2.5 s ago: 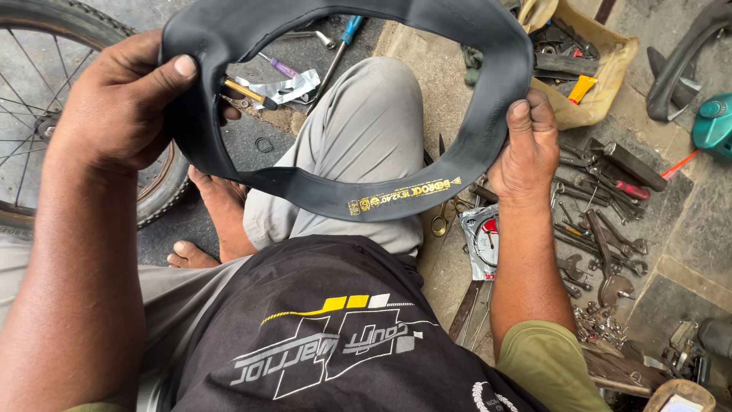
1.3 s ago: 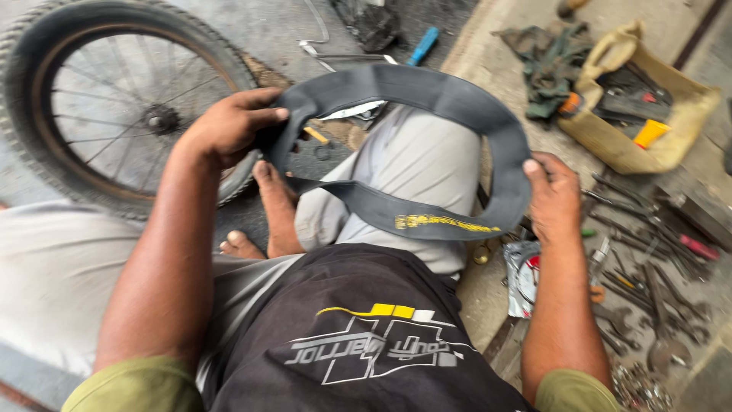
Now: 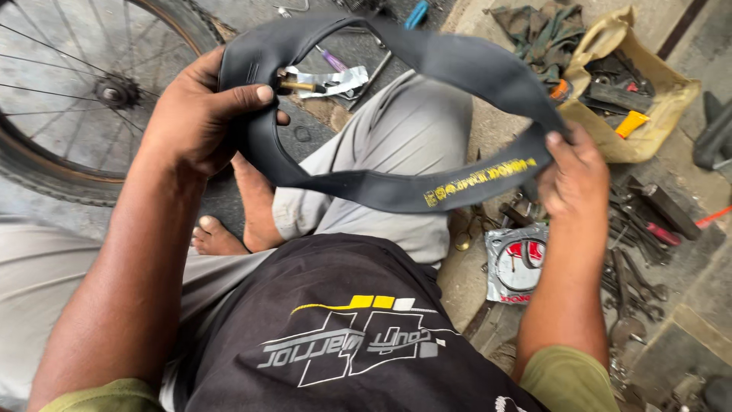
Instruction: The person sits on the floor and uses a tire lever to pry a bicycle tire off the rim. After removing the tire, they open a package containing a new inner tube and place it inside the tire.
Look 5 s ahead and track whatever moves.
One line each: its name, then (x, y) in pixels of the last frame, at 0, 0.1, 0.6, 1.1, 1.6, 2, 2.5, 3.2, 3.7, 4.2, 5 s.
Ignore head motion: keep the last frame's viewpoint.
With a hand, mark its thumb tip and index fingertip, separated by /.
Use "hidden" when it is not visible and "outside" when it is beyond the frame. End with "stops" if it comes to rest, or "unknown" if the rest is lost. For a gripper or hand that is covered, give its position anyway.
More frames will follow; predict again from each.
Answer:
black rubber inner tube: (337, 185) (338, 183) (306, 208) (228, 202) (137, 194) (178, 183) (168, 176) (135, 166) (116, 162) (158, 108) (150, 89)
left hand: (267, 92)/(267, 56) (267, 91)/(265, 58) (215, 108)/(206, 80) (92, 153)/(73, 130) (26, 208)/outside (56, 192)/(49, 200) (8, 173)/outside outside outside (76, 210)/(51, 202) outside
right hand: (548, 136)/(548, 121) (541, 126)/(538, 114) (499, 100)/(490, 91) (356, 52)/(347, 29) (162, 1)/outside (156, 12)/outside outside outside (144, 9)/(147, 2) outside outside

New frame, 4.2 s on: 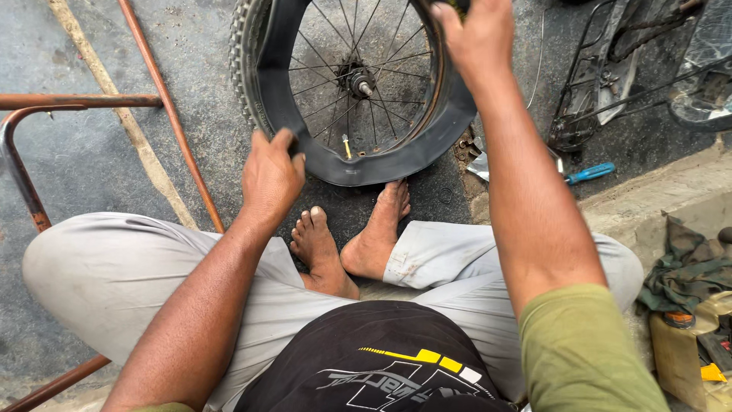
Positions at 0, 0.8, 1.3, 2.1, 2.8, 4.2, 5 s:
black rubber inner tube: (429, 144) (431, 126) (439, 106) (431, 106) (433, 111) (432, 104) (429, 104)
left hand: (301, 158)/(290, 140) (258, 77)/(241, 71) (258, 76)/(243, 83) (344, 173)/(343, 162) (346, 184)/(346, 159) (364, 189)/(367, 156) (358, 186)/(365, 155)
right hand: (450, 10)/outside (474, 45)/(476, 36) (464, 27)/(479, 20) (362, 153)/(370, 144) (377, 144)/(371, 143) (351, 139)/(355, 132) (354, 143)/(350, 136)

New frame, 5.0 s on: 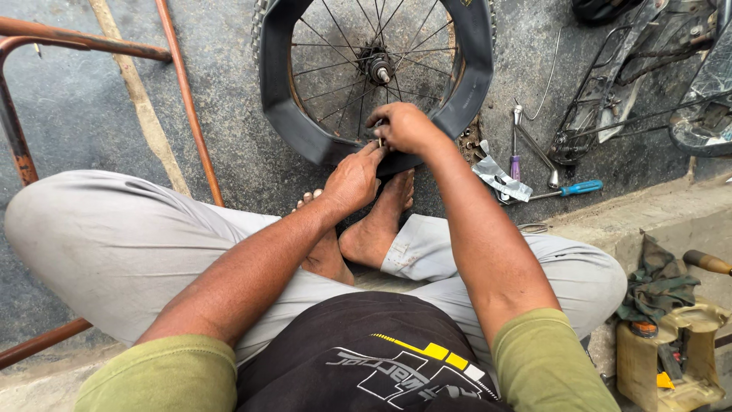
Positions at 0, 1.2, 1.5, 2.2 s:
right hand: (373, 134)/(369, 126) (371, 144)/(368, 136) (371, 141)/(364, 134) (393, 130)/(379, 122)

